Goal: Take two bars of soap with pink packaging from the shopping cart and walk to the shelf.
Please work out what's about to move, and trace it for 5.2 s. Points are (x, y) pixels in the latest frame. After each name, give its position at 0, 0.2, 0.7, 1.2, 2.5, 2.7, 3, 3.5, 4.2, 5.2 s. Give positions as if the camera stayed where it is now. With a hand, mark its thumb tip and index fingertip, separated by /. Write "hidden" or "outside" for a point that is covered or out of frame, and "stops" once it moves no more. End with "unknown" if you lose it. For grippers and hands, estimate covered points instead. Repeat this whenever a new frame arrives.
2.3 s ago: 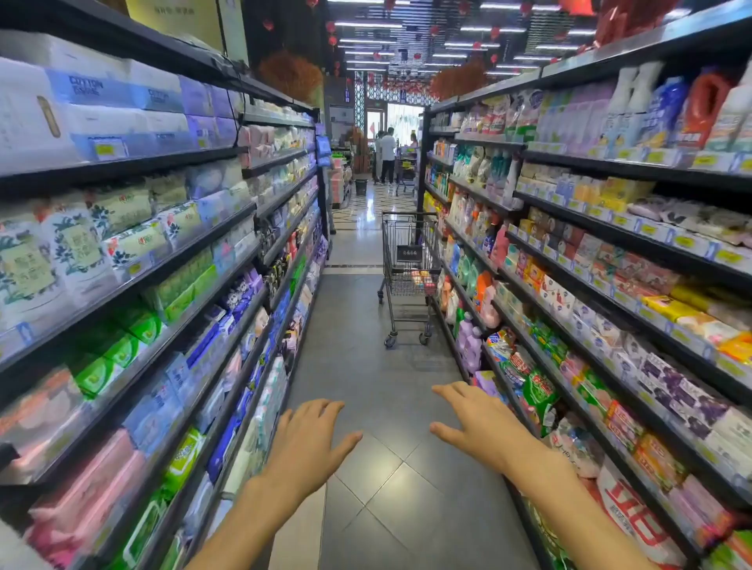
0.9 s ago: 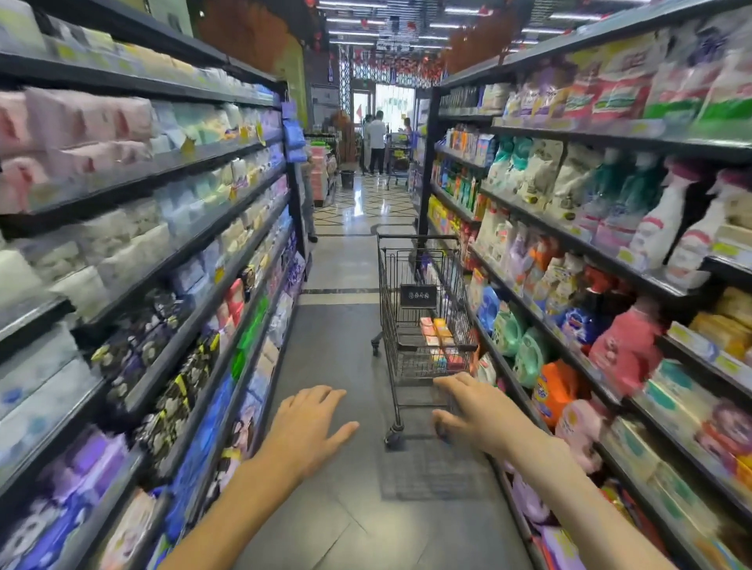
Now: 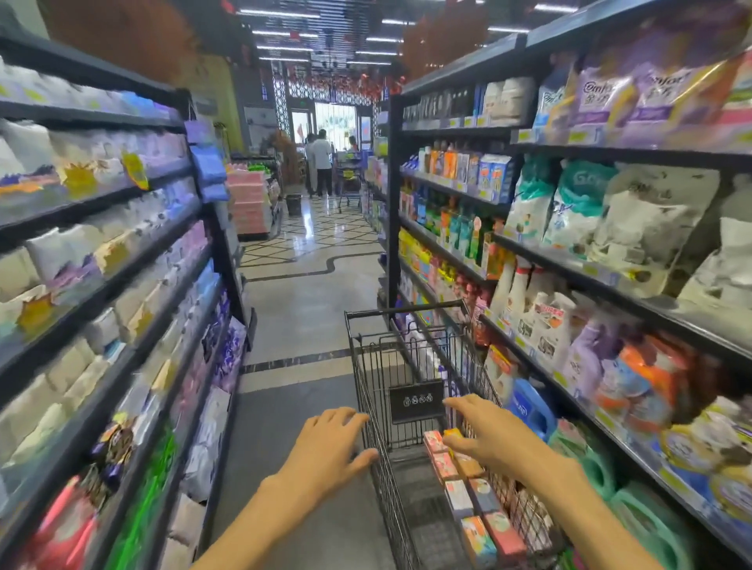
pink and white soap bar: (435, 442) (435, 442) (435, 442) (435, 442) (435, 442) (435, 442) (436, 438) (433, 438) (447, 410) outside
pink and peach soap bar: (445, 465) (445, 465) (445, 465) (445, 465) (445, 465) (445, 465) (444, 463) (441, 471) (465, 449) outside
left hand: (378, 447)/(370, 408) (399, 371)/(395, 350) (487, 348)/(498, 343) (486, 377)/(503, 375) (432, 428)/(444, 431) (429, 432)/(442, 434) (429, 428)/(444, 430) (420, 431)/(434, 430) (438, 408)/(450, 404) outside
right hand: (442, 434)/(443, 394) (445, 366)/(449, 342) (524, 352)/(541, 342) (521, 394)/(552, 393) (447, 458)/(453, 462) (449, 452)/(458, 457) (446, 456)/(458, 457) (440, 469)/(460, 464) (469, 443)/(472, 443) outside

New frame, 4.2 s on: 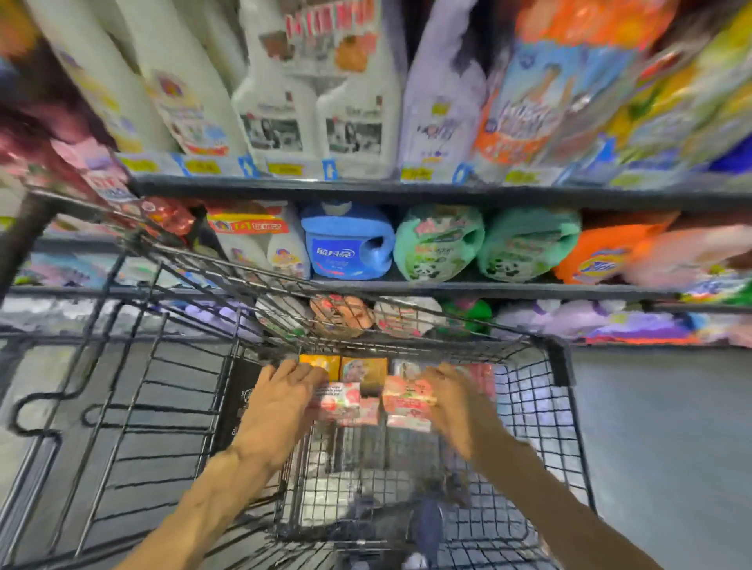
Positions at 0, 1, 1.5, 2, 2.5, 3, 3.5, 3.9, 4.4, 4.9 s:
pink and white soap bar: (335, 398) hidden hidden hidden hidden outside outside outside outside outside
pink and peach soap bar: (409, 397) hidden hidden hidden hidden hidden outside outside outside outside

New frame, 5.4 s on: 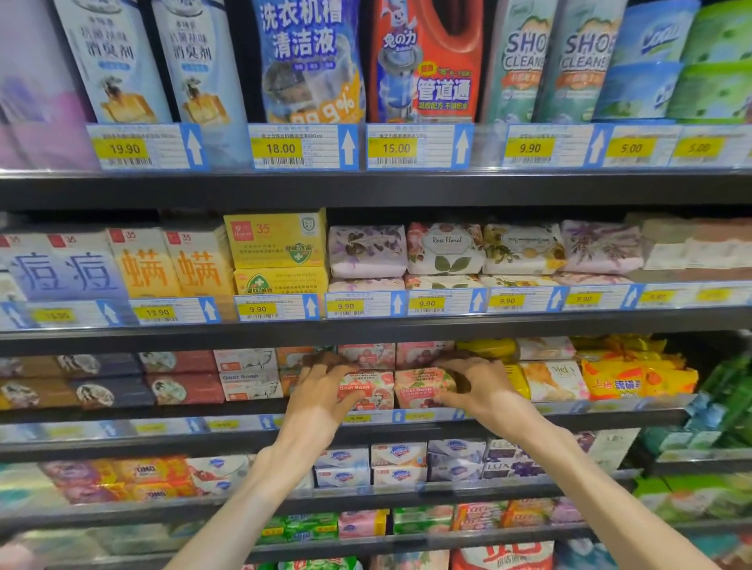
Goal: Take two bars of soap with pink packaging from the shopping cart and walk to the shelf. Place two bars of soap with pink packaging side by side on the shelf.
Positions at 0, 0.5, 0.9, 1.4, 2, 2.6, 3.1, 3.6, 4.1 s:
left hand: (362, 386)/(352, 364) (367, 389)/(356, 366) (361, 397)/(354, 374) outside unknown
right hand: (431, 394)/(435, 362) (439, 391)/(435, 369) (426, 398)/(421, 379) (245, 557)/(222, 518) unknown

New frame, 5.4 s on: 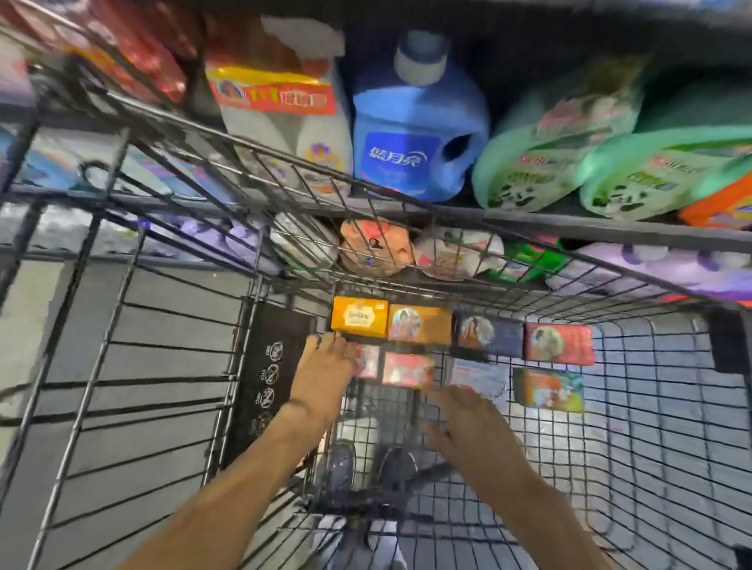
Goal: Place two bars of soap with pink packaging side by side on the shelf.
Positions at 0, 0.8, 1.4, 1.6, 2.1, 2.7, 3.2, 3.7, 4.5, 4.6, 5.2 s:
pink and white soap bar: (360, 361) (360, 375) (361, 372) (358, 370) (350, 374) (421, 362) hidden hidden hidden hidden hidden
pink and peach soap bar: (408, 369) (404, 371) (405, 379) (402, 377) (393, 385) (532, 392) hidden hidden hidden hidden hidden
left hand: (334, 371)/(346, 348) (337, 376)/(347, 347) (333, 379)/(346, 352) (329, 385)/(342, 350) (323, 385)/(339, 354) (407, 379)/(404, 329) unknown
right hand: (429, 424)/(425, 388) (433, 389)/(433, 364) (427, 408)/(430, 363) (411, 398)/(428, 371) (414, 413)/(419, 385) (540, 417)/(553, 389) unknown

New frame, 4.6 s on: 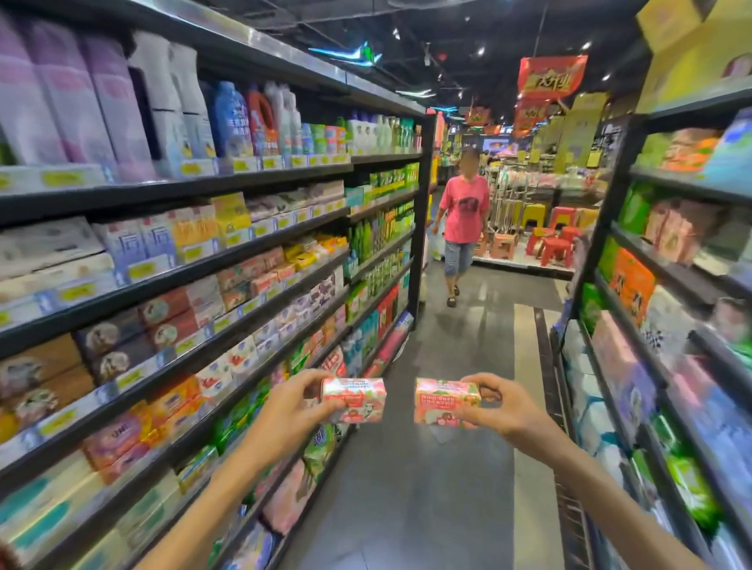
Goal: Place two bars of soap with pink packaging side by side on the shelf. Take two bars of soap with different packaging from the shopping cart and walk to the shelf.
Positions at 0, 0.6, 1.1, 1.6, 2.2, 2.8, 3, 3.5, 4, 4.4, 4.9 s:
pink and white soap bar: (354, 400) (330, 295) (294, 272) (275, 267) (266, 267) (267, 266) (267, 266) (267, 265) (267, 265) (267, 265) hidden
pink and peach soap bar: (447, 402) (379, 284) (330, 262) (304, 254) (292, 257) (287, 261) (284, 260) (281, 260) (287, 253) (287, 253) hidden
left hand: (343, 404)/(340, 381) (325, 296)/(317, 287) (292, 273)/(282, 267) (272, 268)/(259, 265) (263, 265)/(248, 266) (263, 266)/(249, 266) (263, 266)/(250, 264) (263, 267)/(252, 269) (271, 281)/(259, 276) (307, 337)/(287, 338) (402, 471)/(390, 498)
right hand: (456, 414)/(458, 389) (387, 287)/(382, 276) (337, 263)/(330, 255) (310, 255)/(303, 248) (300, 253)/(291, 249) (290, 255)/(283, 249) (288, 254)/(284, 250) (287, 256)/(286, 252) (296, 268)/(289, 262) (302, 316)/(280, 314) (361, 428)/(331, 448)

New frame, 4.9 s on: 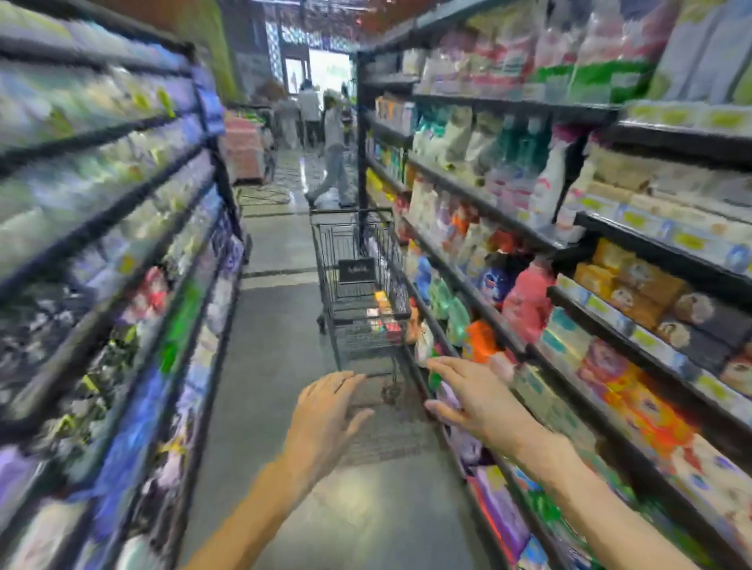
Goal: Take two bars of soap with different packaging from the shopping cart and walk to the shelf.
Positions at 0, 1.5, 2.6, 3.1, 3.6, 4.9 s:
white soap bar: hidden (370, 314) (370, 314) (370, 314) (369, 311) (368, 287)
teal and orange soap bar: hidden (375, 327) (375, 327) (375, 327) (374, 327) (373, 309)
left hand: (370, 409)/(364, 377) (266, 213)/(267, 211) (361, 265)/(369, 266) (369, 306)/(377, 307) (364, 309)/(374, 306) (362, 286)/(369, 283)
right hand: (428, 404)/(429, 368) (295, 214)/(298, 202) (369, 264)/(380, 272) (367, 306)/(377, 309) (372, 316)/(380, 321) (370, 301)/(376, 300)

